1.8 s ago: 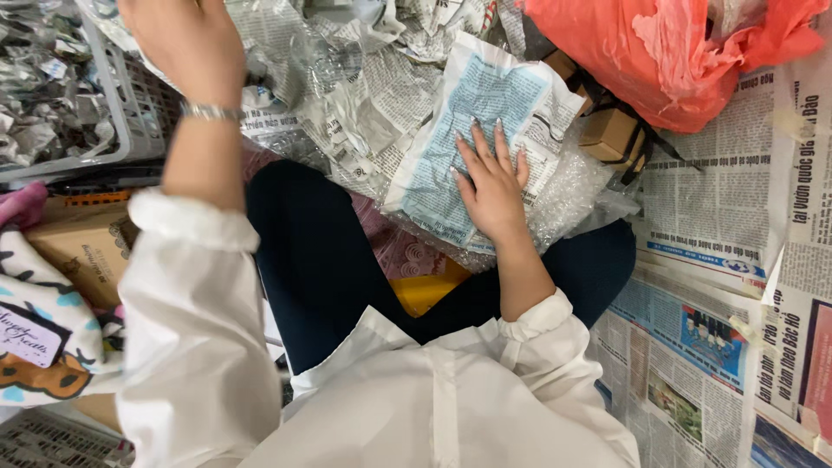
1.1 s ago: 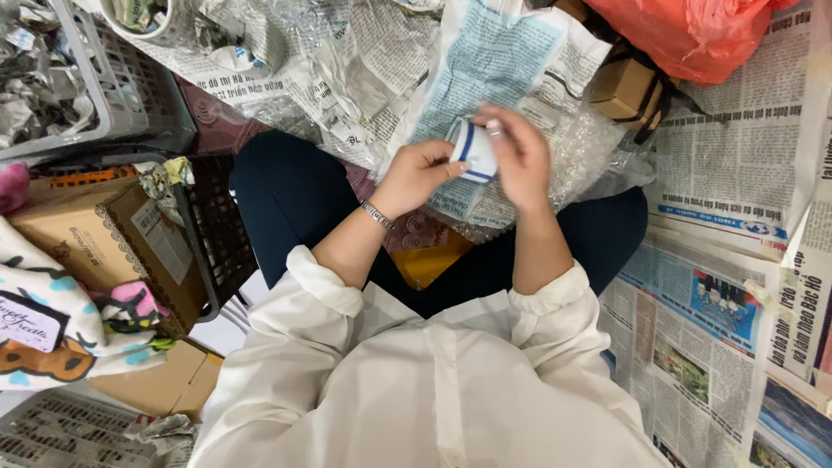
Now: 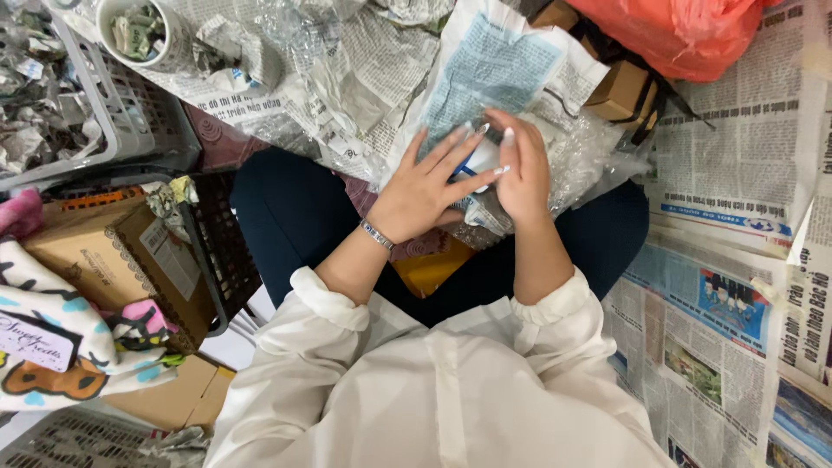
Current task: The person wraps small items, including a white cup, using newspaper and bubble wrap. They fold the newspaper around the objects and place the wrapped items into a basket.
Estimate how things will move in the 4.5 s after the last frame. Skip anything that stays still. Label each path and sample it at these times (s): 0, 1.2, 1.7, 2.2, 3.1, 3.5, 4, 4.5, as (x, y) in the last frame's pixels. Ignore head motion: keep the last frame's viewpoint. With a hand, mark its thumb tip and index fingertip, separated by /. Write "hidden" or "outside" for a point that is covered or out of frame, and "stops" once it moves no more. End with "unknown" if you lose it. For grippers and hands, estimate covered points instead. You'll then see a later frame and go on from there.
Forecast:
white cup with blue stripes: (478, 161) (469, 147) (467, 139) hidden hidden hidden hidden hidden
newspaper piece with light blue panel: (491, 99) (486, 106) (479, 107) (482, 113) (466, 150) (461, 150) (458, 125) (431, 123)
left hand: (460, 217)/(500, 172) (433, 180)/(426, 172) (427, 146)/(415, 140) (462, 175)/(481, 136) (464, 159)/(459, 92) (442, 183)/(452, 135) (452, 133)/(446, 86) (453, 203)/(428, 153)
right hand: (510, 130)/(492, 114) (487, 162)/(481, 132) (491, 152)/(478, 129) (506, 128)/(500, 116) (456, 187)/(475, 134) (456, 184)/(477, 123) (457, 158)/(468, 100) (445, 184)/(471, 130)

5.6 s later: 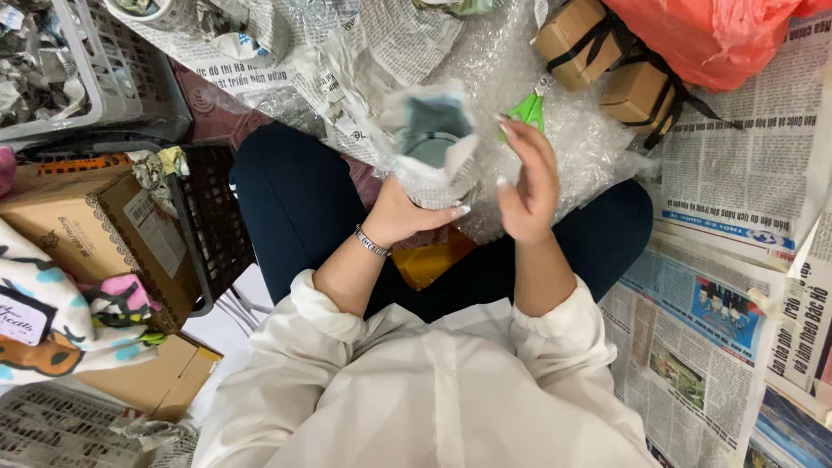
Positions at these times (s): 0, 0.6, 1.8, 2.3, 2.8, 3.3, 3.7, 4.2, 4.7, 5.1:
newspaper piece with light blue panel: (432, 148) (435, 172) (446, 162) (453, 160) (450, 168) (451, 164) (447, 167) (449, 167) (441, 175) (455, 173)
left hand: (459, 217)/(456, 158) (465, 209)/(445, 138) (450, 180)/(432, 131) (447, 176)/(447, 135) (453, 181)/(457, 142) (457, 182)/(459, 141) (459, 190)/(454, 139) (455, 176)/(464, 143) (444, 181)/(475, 176) (440, 208)/(471, 193)
right hand: (499, 175)/(505, 133) (466, 185)/(469, 178) (440, 185)/(457, 167) (437, 171)/(474, 157) (438, 190)/(459, 184) (451, 179)/(449, 166) (464, 165)/(484, 161) (433, 198)/(445, 171) (528, 166)/(516, 136) (472, 197)/(479, 124)

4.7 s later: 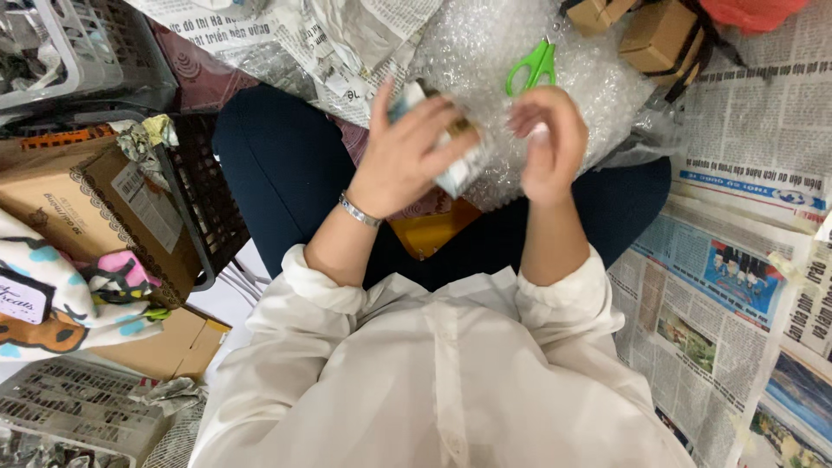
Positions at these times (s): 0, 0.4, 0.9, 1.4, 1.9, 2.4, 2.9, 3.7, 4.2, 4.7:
newspaper piece with light blue panel: (442, 138) (458, 136) (474, 117) (467, 100) (476, 96) (474, 94) (477, 92) (457, 93) (466, 89) (441, 90)
left hand: (446, 145)/(480, 138) (442, 175)/(475, 158) (431, 148)/(441, 94) (479, 158)/(444, 77) (472, 142)/(441, 69) (462, 134)/(468, 77) (466, 123)/(472, 86) (467, 143)/(445, 72) (449, 76)/(449, 31) (432, 78)/(430, 25)
right hand: (539, 125)/(525, 92) (477, 162)/(484, 78) (459, 180)/(479, 99) (473, 125)/(493, 52) (472, 136)/(468, 83) (506, 124)/(503, 88) (500, 116)/(511, 62) (482, 109)/(464, 79) (489, 109)/(494, 64) (434, 92)/(433, 52)

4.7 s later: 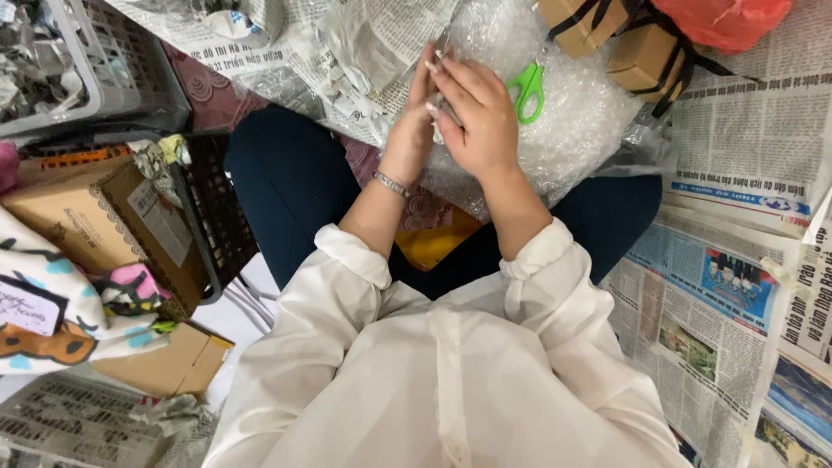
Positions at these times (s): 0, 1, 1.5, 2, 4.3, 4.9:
newspaper piece with light blue panel: (442, 104) (447, 103) (480, 153) (450, 149) hidden hidden
newspaper sheet with red SÀI GÒN masthead: (383, 39) (383, 39) (383, 39) (383, 39) (383, 39) outside
left hand: (434, 93)/(432, 45) (428, 98)/(413, 46) (489, 203)/(451, 110) (466, 169)/(432, 113) (371, 8)/outside (391, 51)/(388, 24)
right hand: (436, 106)/(435, 69) (455, 88)/(452, 76) (520, 110)/(502, 103) (485, 138)/(457, 108) (502, 107)/(515, 61) (501, 103)/(500, 67)

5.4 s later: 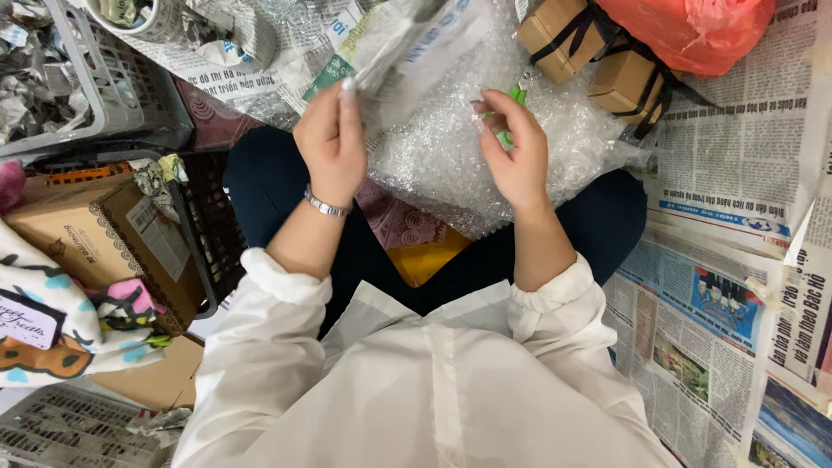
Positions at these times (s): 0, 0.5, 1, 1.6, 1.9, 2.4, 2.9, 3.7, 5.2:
newspaper sheet with red SÀI GÒN masthead: (410, 49) (460, 116) (482, 109) (477, 126) (472, 126) (466, 116) (429, 129) (394, 114) (413, 132)
left hand: (351, 95)/(356, 85) (384, 103)/(391, 84) (442, 169)/(448, 126) (453, 192)/(459, 139) (460, 202)/(469, 136) (435, 170)/(456, 146) (379, 124)/(391, 131) (283, 93)/(314, 53) (430, 151)/(450, 113)
right hand: (482, 129)/(487, 91) (489, 124)/(496, 101) (531, 101)/(501, 116) (516, 114)/(500, 128) (511, 118)/(496, 136) (508, 119)/(504, 139) (474, 138)/(480, 132) (482, 135)/(488, 127) (493, 121)/(468, 100)

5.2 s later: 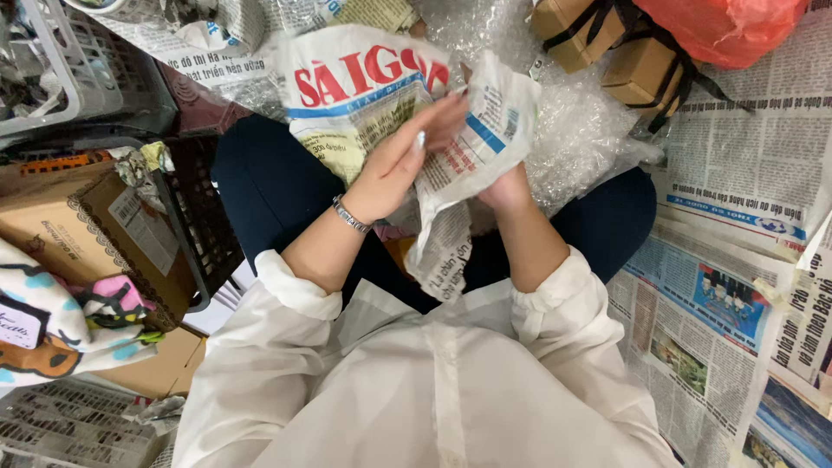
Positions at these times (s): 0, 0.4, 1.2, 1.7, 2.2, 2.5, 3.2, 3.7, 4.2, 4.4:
newspaper sheet with red SÀI GÒN masthead: (410, 124) (414, 125) (419, 132) (420, 135) (418, 137) (418, 136) (376, 133) (369, 135) (358, 132) (358, 133)
newspaper piece with red headline and green corner: hidden hidden hidden hidden hidden hidden (515, 141) (523, 137) (598, 142) (649, 153)
left hand: (429, 148)/(451, 107) (457, 129)/(455, 73) (454, 156)/(420, 74) (453, 155)/(426, 77) (454, 151)/(425, 75) stops
right hand: (494, 114)/(468, 90) (571, 133)/(541, 74) (530, 106)/(524, 104) (531, 99)/(532, 121) (530, 107)/(529, 115) (528, 115)/(529, 120) (549, 119)/(552, 121) (544, 155)/(558, 113) (619, 159)/(663, 104) (691, 181)/(724, 133)

